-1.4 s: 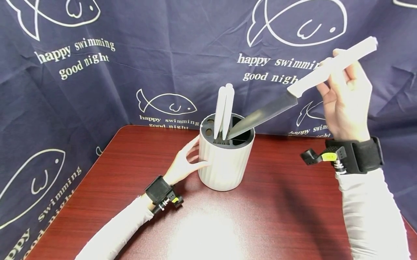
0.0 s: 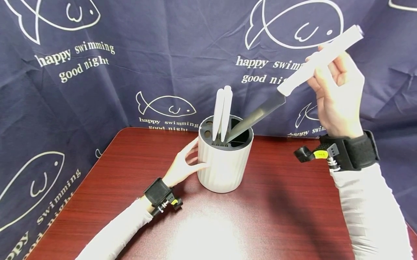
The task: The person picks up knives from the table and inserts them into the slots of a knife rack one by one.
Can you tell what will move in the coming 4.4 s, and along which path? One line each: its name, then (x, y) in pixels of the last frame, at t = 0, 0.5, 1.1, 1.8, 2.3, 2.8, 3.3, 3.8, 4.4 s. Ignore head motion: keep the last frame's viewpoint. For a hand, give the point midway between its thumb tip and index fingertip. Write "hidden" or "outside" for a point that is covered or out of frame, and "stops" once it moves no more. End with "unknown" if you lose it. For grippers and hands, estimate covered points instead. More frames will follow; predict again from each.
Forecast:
white-handled chef's knife: (285, 90) (284, 89) (282, 84) (278, 84) (268, 91) (261, 96) (247, 109) (237, 121) hidden
right hand: (317, 54) (315, 53) (313, 46) (308, 48) (293, 58) (281, 68) (260, 86) (246, 101) unknown

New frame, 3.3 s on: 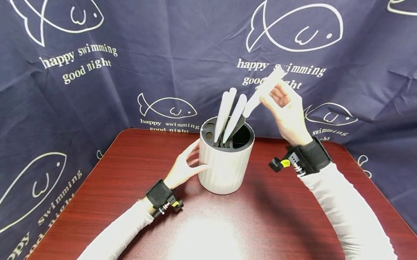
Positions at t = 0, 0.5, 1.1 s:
white-handled chef's knife: (248, 110) (238, 122) hidden
right hand: (261, 87) (247, 102) unknown

